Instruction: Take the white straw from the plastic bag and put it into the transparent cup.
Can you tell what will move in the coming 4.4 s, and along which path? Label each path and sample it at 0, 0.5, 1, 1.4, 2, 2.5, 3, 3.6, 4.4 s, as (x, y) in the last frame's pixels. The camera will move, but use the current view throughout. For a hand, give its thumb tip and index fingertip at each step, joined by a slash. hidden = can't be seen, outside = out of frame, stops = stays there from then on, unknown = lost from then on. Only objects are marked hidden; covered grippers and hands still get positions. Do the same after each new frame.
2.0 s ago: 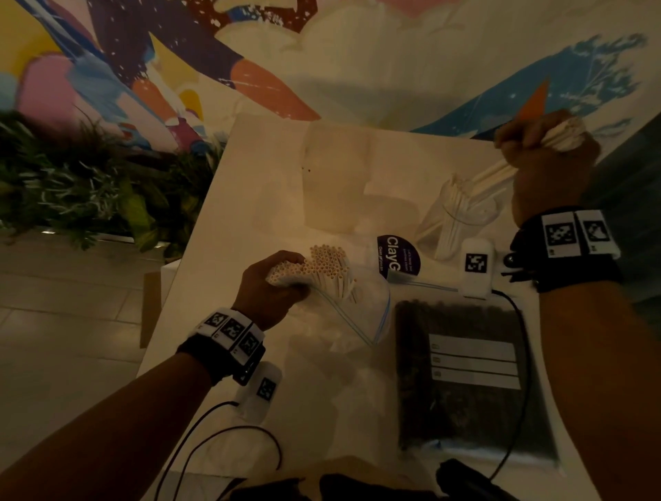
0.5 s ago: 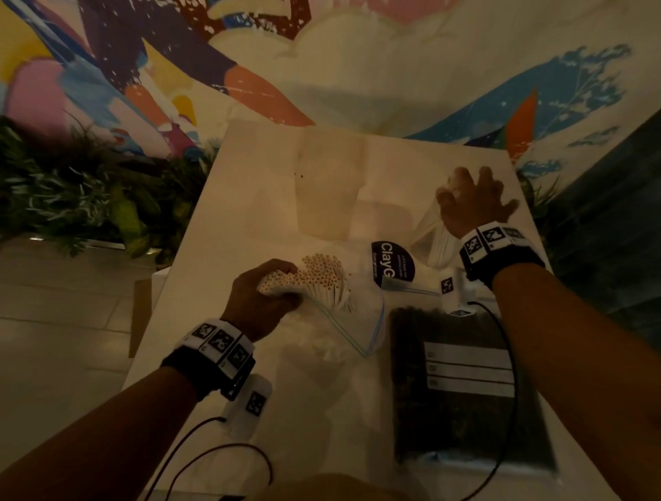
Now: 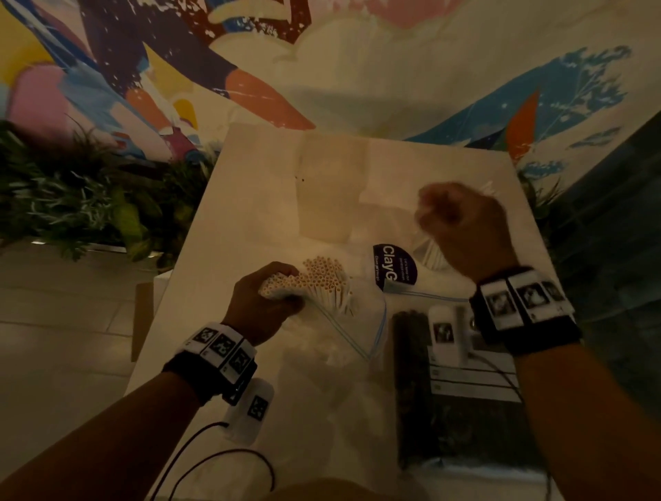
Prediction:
clear zip bag of white straws: (333, 302) (315, 296) (321, 288) (322, 287) (325, 292) (321, 289) (325, 299) (335, 296) (332, 296)
bunch of white straws: hidden hidden (353, 275) (365, 272) (372, 281) (368, 277) (379, 291) (431, 246) (499, 187)
left hand: (300, 301)/(298, 281) (318, 325)/(311, 254) (336, 300)/(325, 263) (317, 295)/(311, 262) (314, 301)/(309, 269) (312, 301)/(309, 271) (309, 301)/(307, 276) (303, 299)/(302, 275) (304, 302)/(301, 272)
right hand: (417, 215)/(418, 195) (330, 295)/(331, 272) (338, 280)/(337, 264) (350, 275)/(347, 271) (348, 284)/(357, 278) (338, 271)/(360, 278) (357, 289)/(364, 291) (409, 237)/(428, 228) (485, 167)/(493, 169)

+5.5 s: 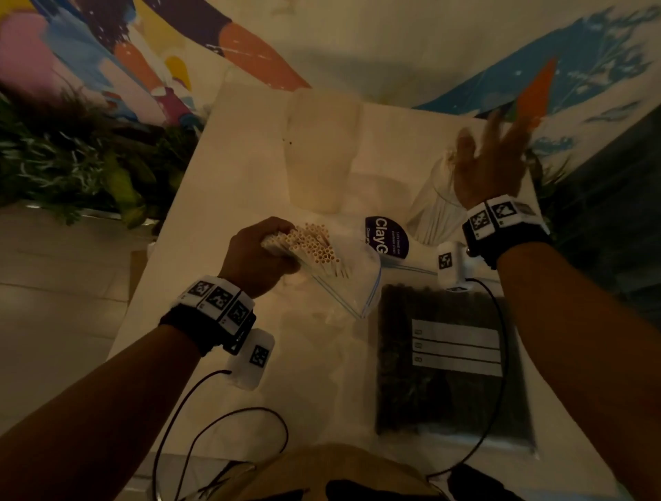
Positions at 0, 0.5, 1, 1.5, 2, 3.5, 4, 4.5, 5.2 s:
clear zip bag of white straws: (328, 264) (324, 263) (309, 251) (311, 259) (322, 263) (337, 267) stops
bunch of white straws: hidden hidden (338, 246) (345, 251) (370, 249) hidden (510, 133) (510, 141) hidden
left hand: (296, 268)/(295, 239) (295, 262)/(292, 235) (318, 283)/(320, 191) (310, 243)/(315, 224) (313, 246)/(323, 229) (308, 247)/(322, 233) (302, 249)/(321, 234) stops
right hand: (464, 136)/(493, 117) (390, 221)/(386, 177) (324, 242)/(327, 227) (333, 245)/(335, 241) (356, 244)/(356, 244) unknown

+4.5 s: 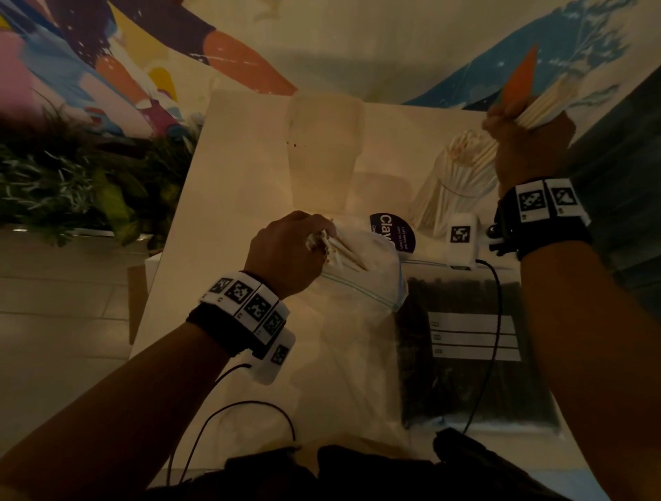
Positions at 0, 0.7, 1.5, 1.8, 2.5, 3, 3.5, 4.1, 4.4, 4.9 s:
clear zip bag of white straws: (353, 264) (354, 264) (348, 267) (333, 266) (331, 270) (328, 278) (327, 282) (330, 281) (336, 282) (347, 287)
bunch of white straws: hidden hidden hidden hidden (360, 250) (369, 249) (369, 259) (372, 267) (392, 253) (513, 175)
left hand: (319, 249)/(336, 235) (318, 250)/(334, 237) (317, 251)/(333, 237) (329, 256)/(334, 239) (329, 258)/(330, 221) (314, 257)/(326, 233) (311, 259)/(325, 237) (320, 269)/(331, 235) (317, 265)/(330, 240) (313, 270)/(328, 243)
right hand: (489, 113)/(496, 113) (532, 88)/(589, 70) (348, 242)/(350, 195) (322, 270)/(324, 236) (342, 254)/(348, 252) (352, 256)/(351, 243) (346, 269)/(345, 257) (352, 273)/(348, 281) (361, 266)/(367, 264) (470, 164)/(510, 155)

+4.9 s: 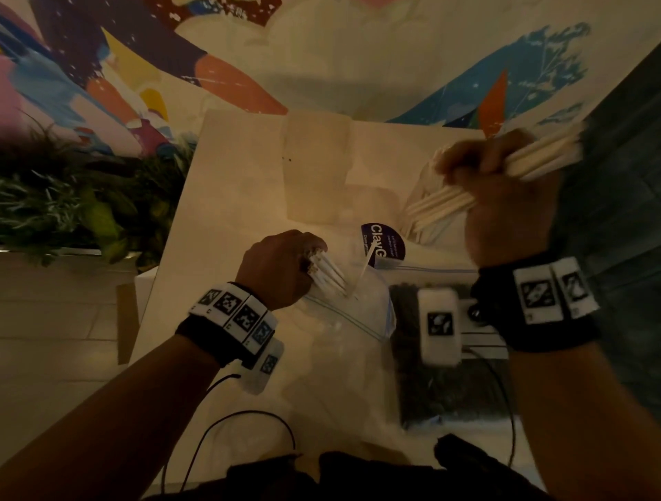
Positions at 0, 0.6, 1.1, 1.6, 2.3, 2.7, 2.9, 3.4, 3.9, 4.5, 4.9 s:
clear zip bag of white straws: (344, 291) (342, 292) (344, 293) (345, 293) (344, 292) (344, 292) (343, 294) (333, 272) (330, 274) (322, 260) (326, 273)
bunch of white straws: (491, 181) (506, 136) (506, 137) (485, 162) hidden hidden hidden hidden hidden hidden hidden
bunch of white straws: hidden hidden hidden hidden hidden hidden hidden hidden hidden (349, 267) (367, 264)
left hand: (311, 277)/(324, 250) (309, 272)/(321, 251) (308, 271)/(321, 252) (308, 271)/(322, 253) (308, 271)/(321, 252) (311, 271)/(321, 252) (308, 273)/(321, 251) (331, 279)/(318, 207) (325, 297)/(319, 250) (330, 276)/(313, 231) (318, 276)/(309, 246)
right hand: (453, 172)/(487, 163) (490, 122)/(503, 118) (479, 134)/(498, 125) (467, 150)/(464, 150) (446, 143)/(463, 134) (432, 155)/(449, 144) (420, 152)/(441, 124) (336, 291)/(339, 252) (343, 292)/(359, 254) (332, 265)/(328, 246) (345, 265)/(353, 267)

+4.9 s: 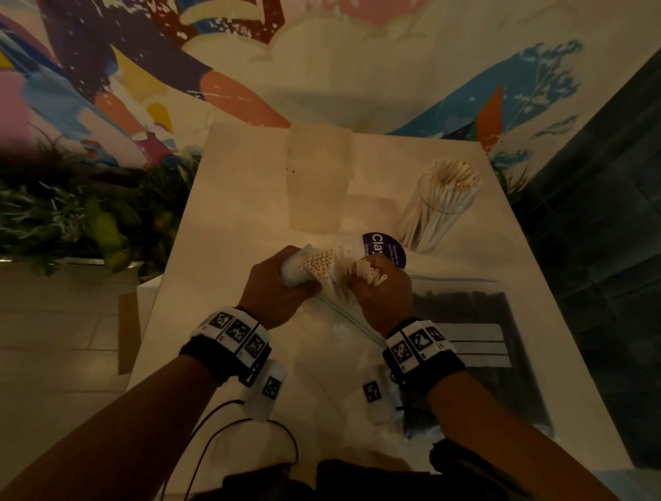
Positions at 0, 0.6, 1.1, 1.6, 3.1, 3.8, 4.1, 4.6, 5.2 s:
clear zip bag of white straws: (328, 281) (334, 281) (343, 290) (345, 289) (346, 289) (347, 288) (347, 288) (345, 291) (330, 287)
bunch of white straws: (369, 273) (384, 285) (441, 237) (563, 113) hidden hidden hidden hidden hidden
left hand: (321, 284)/(312, 255) (326, 283)/(321, 253) (324, 283)/(322, 256) (328, 281)/(323, 256) (321, 283)/(320, 261) (324, 282)/(320, 259) (322, 283)/(319, 259) (324, 282)/(320, 255) (338, 296)/(333, 259)
right hand: (347, 274)/(355, 275) (360, 279)/(366, 279) (418, 224)/(441, 219) (538, 85)/(538, 77) (454, 109)/(511, 73) (455, 146)/(480, 117) (424, 162)/(449, 149) (421, 148)/(460, 115) (338, 292)/(335, 261)

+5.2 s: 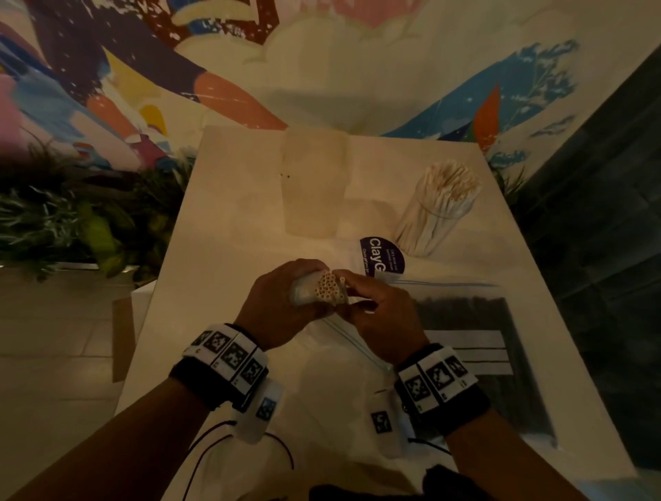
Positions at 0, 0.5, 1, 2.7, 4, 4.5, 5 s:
clear zip bag of white straws: (327, 297) (321, 294) (325, 294) (339, 304) (340, 305) (342, 303) (324, 301)
bunch of white straws: hidden (348, 285) (371, 294) (499, 157) hidden hidden hidden
left hand: (336, 308)/(330, 268) (324, 287)/(320, 267) (316, 287)/(316, 264) (314, 285)/(311, 266) (311, 284)/(310, 268) (310, 284)/(310, 264) (316, 289)/(319, 274)
right hand: (336, 303)/(332, 270) (332, 285)/(333, 278) (351, 289)/(353, 293) (483, 149)/(482, 138) (453, 153)/(476, 140) (410, 207)/(403, 179) (335, 296)/(329, 281)

